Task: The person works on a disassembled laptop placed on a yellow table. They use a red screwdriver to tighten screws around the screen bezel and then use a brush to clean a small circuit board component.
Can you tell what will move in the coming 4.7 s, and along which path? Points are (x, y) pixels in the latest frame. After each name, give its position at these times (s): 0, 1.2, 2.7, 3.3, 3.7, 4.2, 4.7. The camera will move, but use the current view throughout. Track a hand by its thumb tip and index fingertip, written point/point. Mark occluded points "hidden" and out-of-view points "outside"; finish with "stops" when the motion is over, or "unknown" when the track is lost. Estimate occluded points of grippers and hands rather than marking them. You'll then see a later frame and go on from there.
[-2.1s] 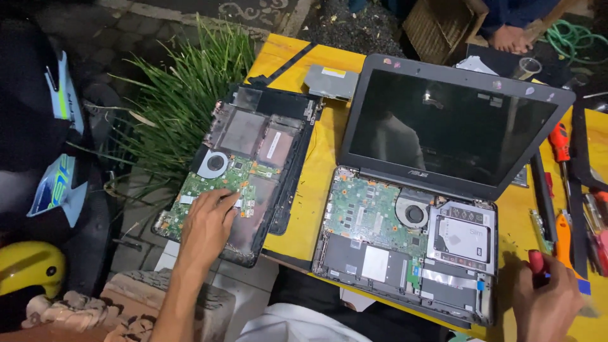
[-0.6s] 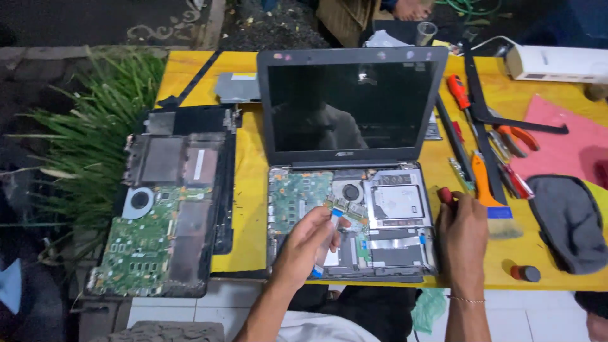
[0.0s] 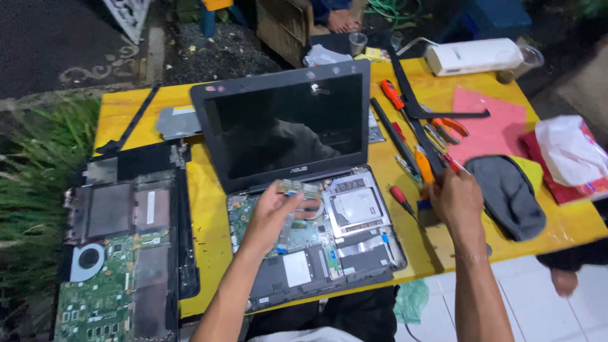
small circuit board with white ribbon cable: (297, 192) (295, 186) (284, 182) (284, 179) (273, 170) (272, 173) (292, 206)
orange-handled paintbrush: (427, 176) (379, 192) (329, 182) (373, 176) (343, 201) (316, 224) (332, 232)
left hand: (300, 197)/(300, 190) (290, 190)/(296, 197) (286, 187)/(295, 189) (282, 187)/(289, 172) (266, 179)/(274, 159) (275, 186)/(269, 165) (288, 193)/(297, 187)
right hand: (430, 186)/(441, 183) (346, 186)/(360, 172) (305, 189)/(305, 173) (364, 167)/(363, 165) (333, 188)/(331, 198) (292, 223)/(294, 237) (310, 221)/(294, 229)

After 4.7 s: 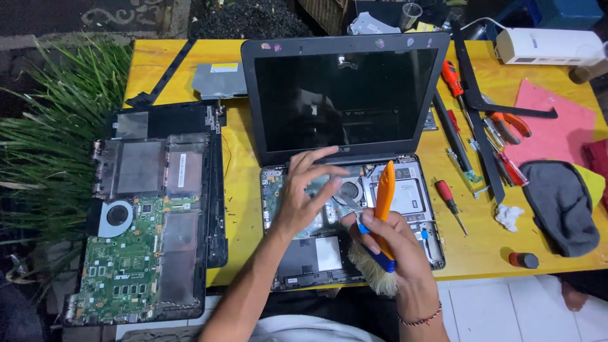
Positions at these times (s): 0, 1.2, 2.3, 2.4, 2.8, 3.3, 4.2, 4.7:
small circuit board with white ribbon cable: (340, 195) (338, 197) (343, 194) (338, 195) (338, 197) (320, 226) (321, 223) (309, 222)
orange-handled paintbrush: (380, 228) (446, 203) (438, 202) (419, 203) (432, 199) (381, 188) (411, 200) (360, 218)
left hand: (340, 181)/(347, 174) (344, 192)/(347, 190) (343, 192)/(347, 187) (343, 192)/(347, 188) (344, 191)/(348, 184) (339, 188)/(343, 184) (319, 167)/(327, 165) (309, 161)/(322, 163)
right hand: (363, 216)/(342, 221) (463, 198)/(428, 183) (431, 189)/(419, 183) (410, 193)/(399, 185) (414, 196)/(400, 214) (345, 189)/(344, 184) (417, 189)/(387, 180) (342, 216)/(340, 217)

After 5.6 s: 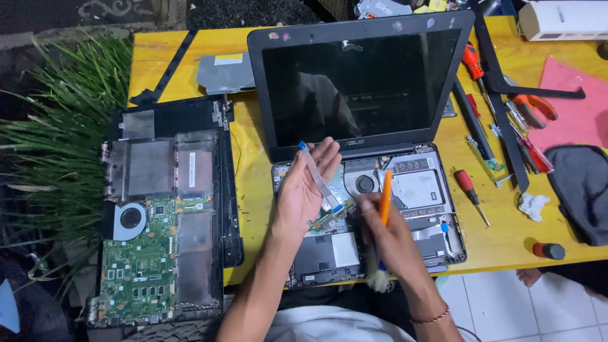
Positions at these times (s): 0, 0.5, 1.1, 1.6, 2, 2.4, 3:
small circuit board with white ribbon cable: (333, 215) (346, 202) (334, 188) (325, 181) (326, 170) stops
orange-handled paintbrush: (384, 223) (392, 210) (410, 194) (385, 196) (375, 207) (371, 212) (367, 220)
left hand: (303, 153)/(313, 145) (343, 177)/(377, 161) (322, 165)/(345, 138) (318, 162)/(345, 136) (319, 161)/(343, 135) (315, 160)/(340, 136) (301, 157)/(332, 135)
right hand: (366, 202)/(353, 209) (369, 193)/(360, 203) (403, 170)/(396, 149) (376, 174)/(364, 162) (351, 180)/(344, 176) (354, 190)/(343, 188) (348, 203)/(333, 202)

